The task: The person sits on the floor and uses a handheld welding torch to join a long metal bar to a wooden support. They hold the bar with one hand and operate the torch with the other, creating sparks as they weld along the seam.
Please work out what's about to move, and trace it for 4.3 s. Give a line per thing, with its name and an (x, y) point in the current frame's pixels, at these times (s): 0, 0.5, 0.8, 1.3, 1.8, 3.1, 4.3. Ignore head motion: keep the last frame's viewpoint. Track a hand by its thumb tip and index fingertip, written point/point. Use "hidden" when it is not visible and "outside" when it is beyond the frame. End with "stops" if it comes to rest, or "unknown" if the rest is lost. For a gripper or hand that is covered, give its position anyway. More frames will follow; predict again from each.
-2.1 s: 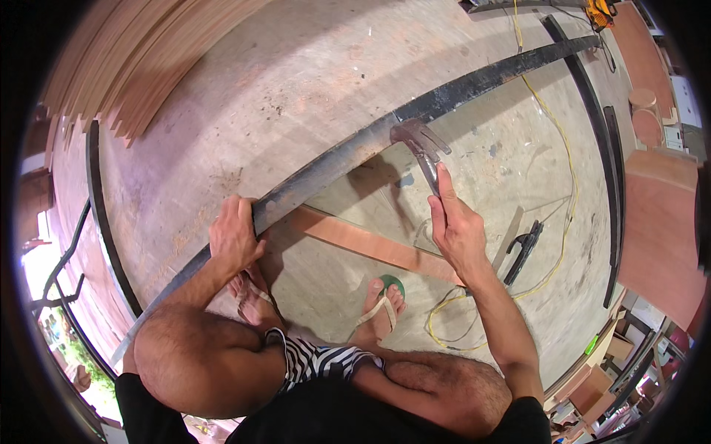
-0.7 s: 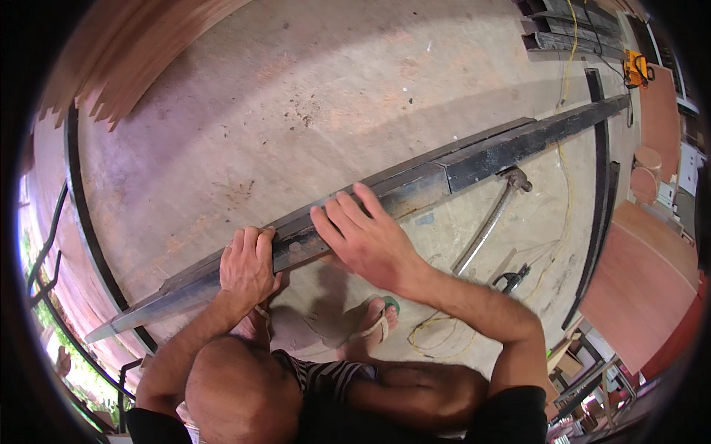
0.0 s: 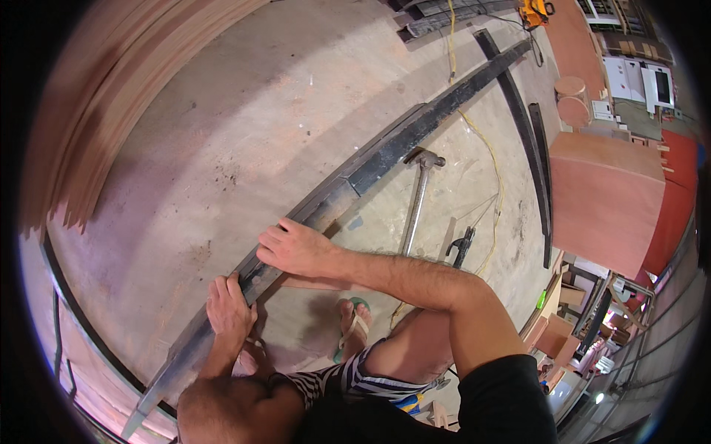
long dark metal bar: (347, 186) (343, 188) (345, 187) (345, 186) (344, 187) (344, 189) (323, 217)
left hand: (251, 303)/(234, 273) (245, 305)/(231, 275) (228, 333)/(203, 305) (227, 331)/(202, 305) (217, 326)/(202, 305) (224, 332)/(210, 303) (238, 333)/(216, 305)

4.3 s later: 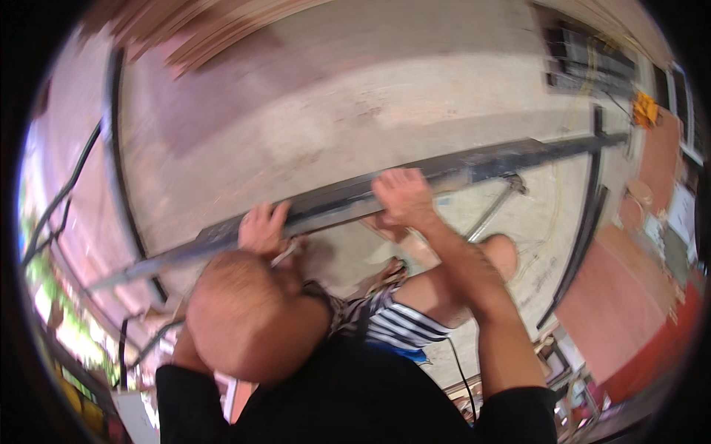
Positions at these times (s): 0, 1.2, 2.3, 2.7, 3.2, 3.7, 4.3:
long dark metal bar: (428, 180) (446, 179) (452, 171) (454, 171) (450, 177) (450, 177) (450, 171)
left hand: (290, 239)/(286, 204) (258, 235)/(256, 218) (258, 241)/(249, 221) (310, 197)/(292, 177) (280, 215)/(278, 200) (375, 183)/(377, 153) (390, 204)/(400, 166)
right hand: (383, 212)/(380, 189) (387, 210)/(387, 193) (374, 205)/(371, 185) (372, 203)/(370, 185) (371, 205)/(380, 177) (464, 222)/(480, 226) (458, 232)/(469, 235)

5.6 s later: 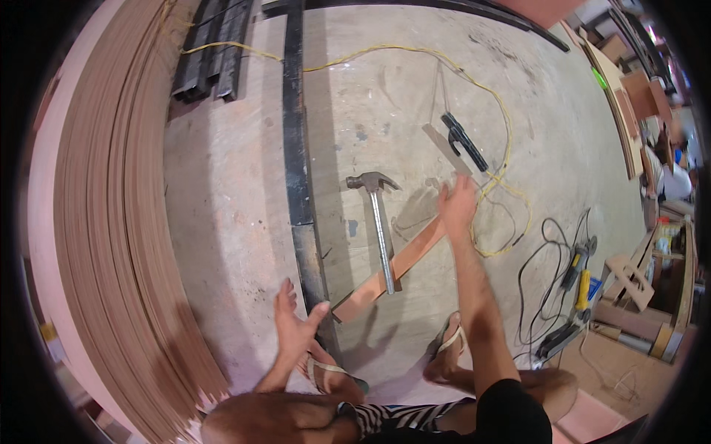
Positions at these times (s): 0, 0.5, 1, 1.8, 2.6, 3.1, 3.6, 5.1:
black welding electrode holder: (462, 141) (458, 152) (425, 229) (429, 335) (412, 338) (387, 343) (383, 346) (377, 345)
left hand: (326, 307)/(294, 281) outside/(366, 438) (284, 441)/(331, 394) (343, 298)/(327, 279) (335, 294)/(294, 273) (351, 348)/(345, 347) (351, 347)/(345, 348) (355, 354)/(346, 352)
right hand: (445, 186)/(457, 176) (464, 173)/(473, 159) (426, 255)/(434, 241) (429, 344)/(432, 326) (414, 347)/(420, 327) (392, 352)/(399, 329) (388, 353)/(397, 329) (381, 355)/(392, 331)

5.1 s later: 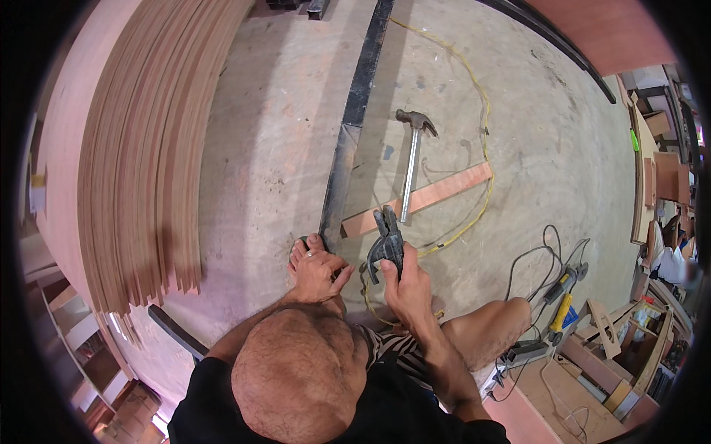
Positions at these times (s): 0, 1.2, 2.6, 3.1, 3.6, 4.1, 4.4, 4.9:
black welding electrode holder: (388, 244) (415, 204) (405, 1) outside outside outside outside (436, 216)
left hand: (350, 270)/(341, 267) (349, 269)/(340, 265) (335, 262)/(324, 261) (352, 266)/(340, 267) (352, 267)/(341, 270) (351, 267)/(343, 269) (347, 265)/(338, 268) (348, 268)/(338, 271)
right hand: (384, 263)/(400, 244) (379, 229)/(414, 218) (381, 32)/(397, 41) (397, 6)/(431, 21) outside/(428, 3) outside/(432, 9) outside/(466, 6) (407, 248)/(437, 225)

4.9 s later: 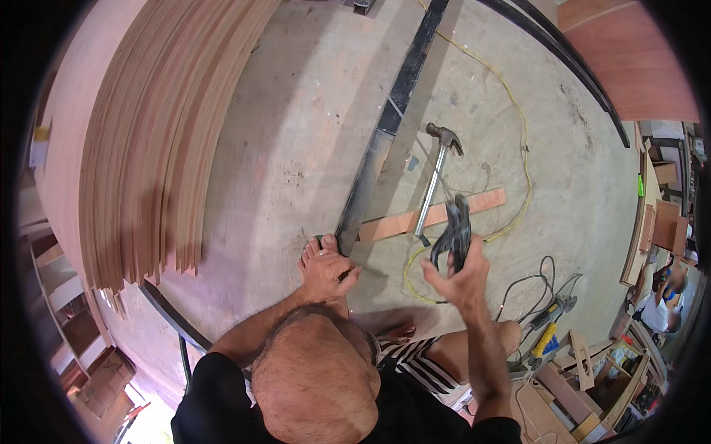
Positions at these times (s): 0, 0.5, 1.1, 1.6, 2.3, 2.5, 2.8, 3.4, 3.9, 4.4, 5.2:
black welding electrode holder: (457, 235) (427, 267) (422, 258) stops
right hand: (424, 262)/(456, 244) (395, 291)/(426, 279) (393, 280)/(424, 269) stops

